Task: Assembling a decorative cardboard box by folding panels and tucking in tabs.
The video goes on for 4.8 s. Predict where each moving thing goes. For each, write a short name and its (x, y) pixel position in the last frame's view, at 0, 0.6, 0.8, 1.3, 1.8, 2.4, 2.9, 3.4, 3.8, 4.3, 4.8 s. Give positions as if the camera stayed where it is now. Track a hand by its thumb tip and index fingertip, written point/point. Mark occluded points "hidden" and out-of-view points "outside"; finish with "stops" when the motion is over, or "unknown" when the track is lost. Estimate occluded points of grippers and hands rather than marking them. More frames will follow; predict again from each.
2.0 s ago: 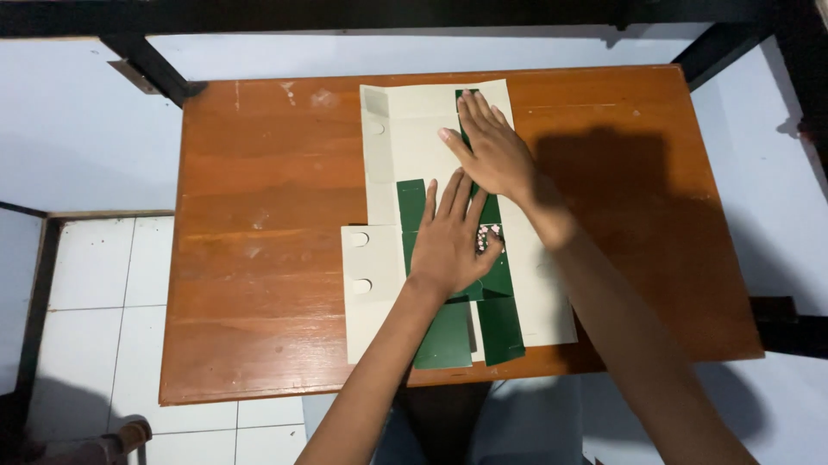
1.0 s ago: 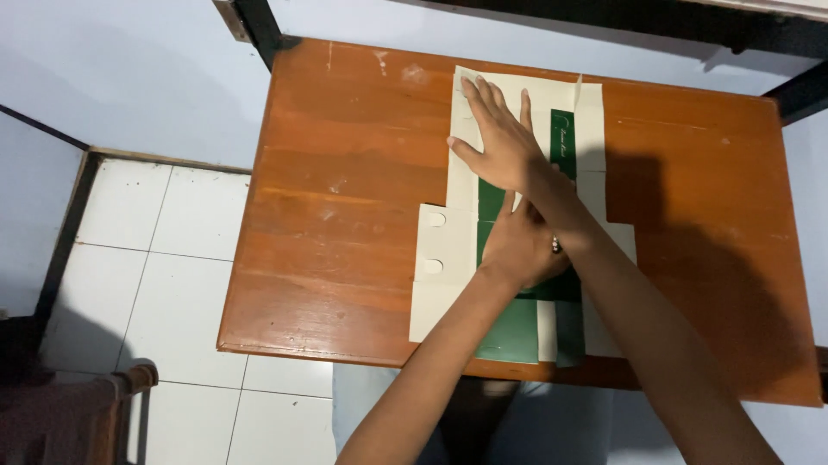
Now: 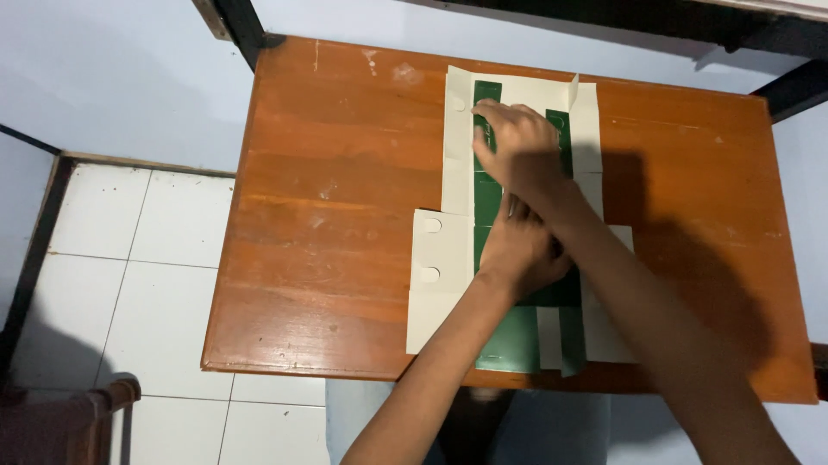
green and cream cardboard box: (525, 226) (525, 227) (525, 228) (545, 242) (548, 246) (547, 249) (557, 235) (571, 234) (569, 238) (565, 230) (555, 225)
left hand: (576, 246)/(567, 201) (567, 239)/(567, 181) (568, 237)/(558, 195) (549, 193)/(547, 154) (529, 270)/(518, 270) (520, 363)/(515, 275) (496, 288)/(517, 269) (552, 315)/(569, 288) (624, 334)/(632, 313) (627, 338)/(636, 316) (618, 335)/(635, 303)
right hand: (480, 133)/(475, 111) (469, 126)/(470, 84) (469, 122)/(471, 80) (590, 260)/(582, 222) (569, 288)/(560, 282) (598, 368)/(624, 271) (612, 322)/(615, 281) (622, 323)/(626, 281) (642, 333)/(629, 292) (639, 301)/(626, 284) (642, 291)/(621, 276)

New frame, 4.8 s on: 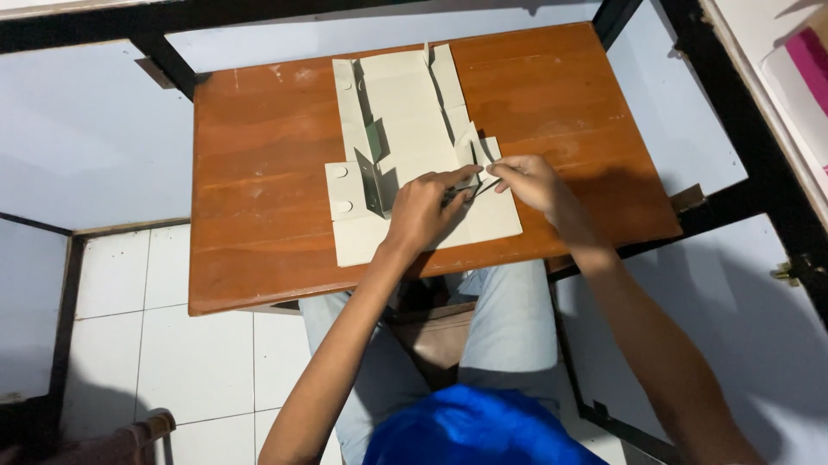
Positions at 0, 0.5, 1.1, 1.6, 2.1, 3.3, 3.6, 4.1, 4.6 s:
green and cream cardboard box: (410, 136) (410, 138) (413, 136) (411, 134) (401, 139) (392, 147) (389, 147) (387, 142) (395, 136)
left hand: (467, 195)/(473, 170) (465, 195)/(468, 170) (472, 192)/(477, 185) (471, 195)/(466, 181) (393, 195)/(388, 179) (365, 199)/(374, 196) (363, 199)/(370, 196) (373, 201)/(364, 206) (375, 195)/(371, 201)
right hand: (496, 170)/(489, 169) (483, 169)/(483, 172) (477, 167)/(478, 171) (475, 179)/(475, 179) (477, 172)/(499, 179) (379, 189)/(388, 190) (370, 190)/(376, 188) (380, 189)/(383, 194) (385, 196)/(382, 198)

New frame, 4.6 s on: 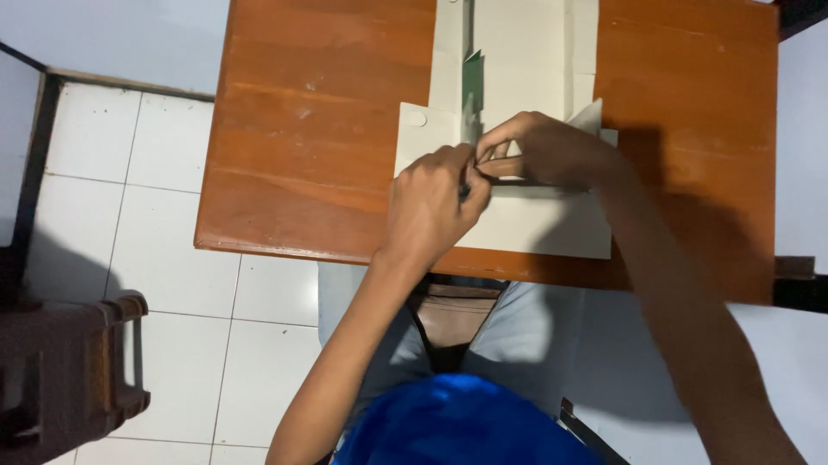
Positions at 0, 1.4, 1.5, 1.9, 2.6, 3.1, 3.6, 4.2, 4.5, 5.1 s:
green and cream cardboard box: (524, 101) (535, 105) (535, 108) (549, 120) (542, 113) (538, 113) (537, 112) (545, 114) (550, 119) (536, 174)
left hand: (473, 174)/(462, 177) (461, 117)/(458, 59) (473, 111)/(465, 64) (531, 121)/(529, 93) (600, 155)/(592, 134) (583, 144)/(584, 132) (586, 146)/(585, 142) (593, 152)/(587, 147) (593, 164)/(592, 155) (592, 160)/(617, 135)
right hand: (479, 174)/(470, 172) (589, 73)/(613, 111) (595, 90)/(608, 117) (591, 134)/(609, 116) (591, 128)/(595, 108) (597, 126)/(595, 124) (597, 129)/(590, 135) (620, 130)/(596, 140) (600, 156)/(600, 141) (615, 157)/(597, 140)

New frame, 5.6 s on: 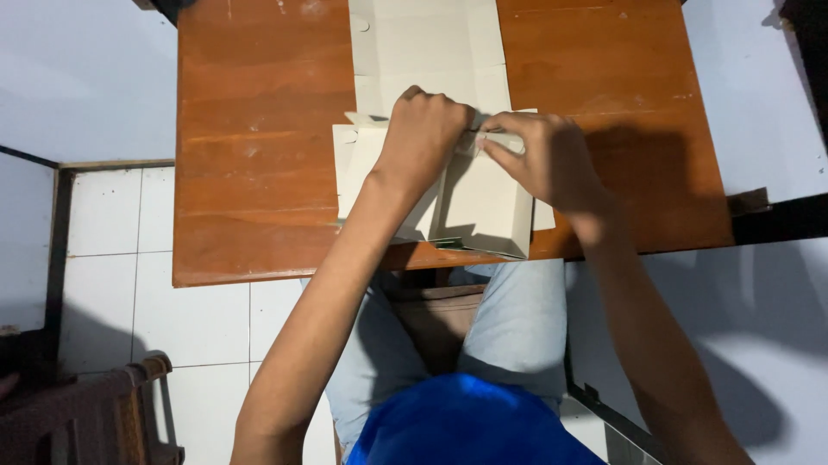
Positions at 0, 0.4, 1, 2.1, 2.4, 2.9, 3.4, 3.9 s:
green and cream cardboard box: (446, 185) (446, 190) (447, 197) (464, 151) (451, 163) (442, 160) stops
left hand: (442, 128)/(453, 133) (438, 134)/(459, 129) (441, 144)/(449, 135) (424, 142)/(432, 100) (416, 205)/(420, 212) (407, 204)/(419, 209) (412, 208)/(423, 205) (415, 211)/(426, 203)
right hand: (483, 145)/(482, 133) (484, 145)/(482, 137) (482, 148)/(483, 144) (516, 134)/(532, 147) (486, 129)/(498, 113) (421, 180)/(428, 181) (421, 180)/(432, 183) (416, 182)/(425, 182)

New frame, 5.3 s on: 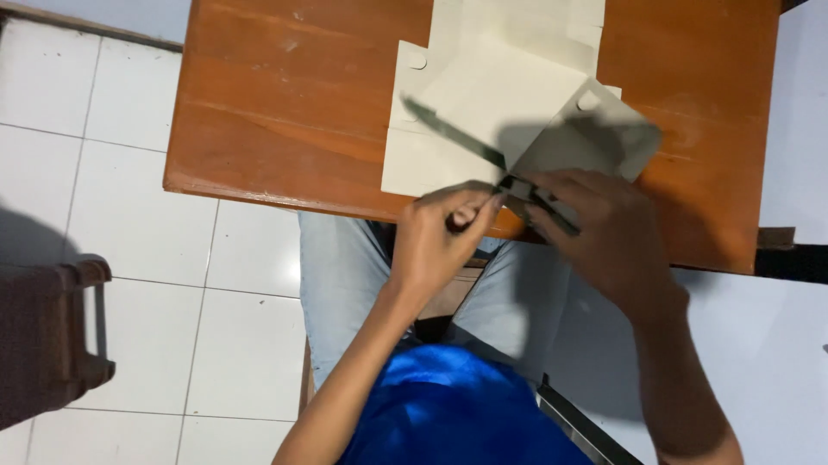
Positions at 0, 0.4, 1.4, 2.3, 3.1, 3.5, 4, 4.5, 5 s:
green and cream cardboard box: (537, 136) (552, 144) (555, 136) (545, 135) (559, 116) (592, 109) (582, 108) (579, 127) (564, 125)
left hand: (497, 206)/(496, 199) (547, 198)/(561, 190) (540, 194)/(559, 183) (500, 177)/(511, 181) (481, 118)/(454, 26) (552, 90)/outside (481, 62)/outside (535, 67)/(543, 9) (605, 176)/(606, 136)
right hand: (531, 203)/(529, 171) (565, 228)/(570, 200) (565, 208)/(571, 207) (550, 227)/(574, 226) (600, 171)/(639, 141) (657, 65)/(728, 16) (699, 84)/(727, 12) (690, 111)/(702, 55) (622, 140)/(666, 106)

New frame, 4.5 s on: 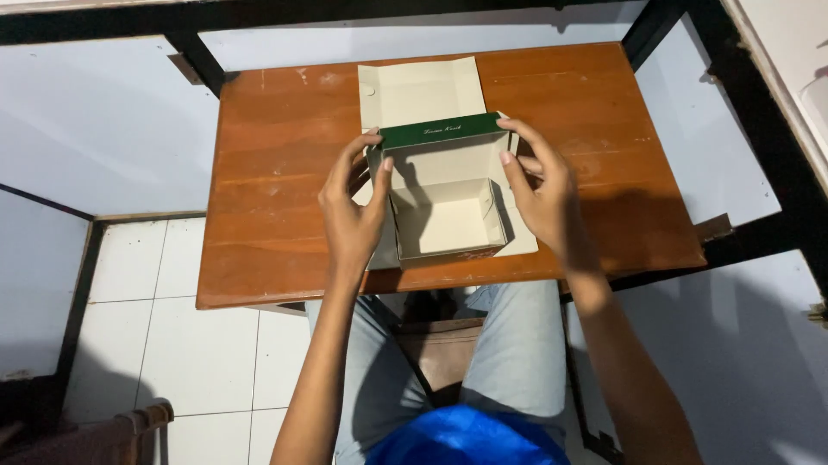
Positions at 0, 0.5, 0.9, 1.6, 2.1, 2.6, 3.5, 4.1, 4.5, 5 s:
green and cream cardboard box: (440, 187) (426, 189) (407, 184) (407, 185) (409, 187) (412, 185) (424, 195) (462, 194) (461, 192) (454, 189)
left hand: (391, 162)/(379, 132) (470, 213)/(455, 188) (451, 197)/(450, 187) (453, 191)/(452, 188) (462, 191)/(457, 192) (465, 196)/(470, 185) (485, 219)/(480, 172) (409, 216)/(400, 204) (414, 212)/(393, 190) (401, 209)/(400, 201)
right hand: (514, 156)/(502, 124) (475, 187)/(480, 160) (466, 199)/(474, 164) (479, 189)/(472, 177) (479, 190)/(473, 177) (479, 198)/(477, 174) (489, 166)/(493, 152) (513, 148)/(518, 135) (514, 151)/(512, 136) (430, 207)/(432, 195)

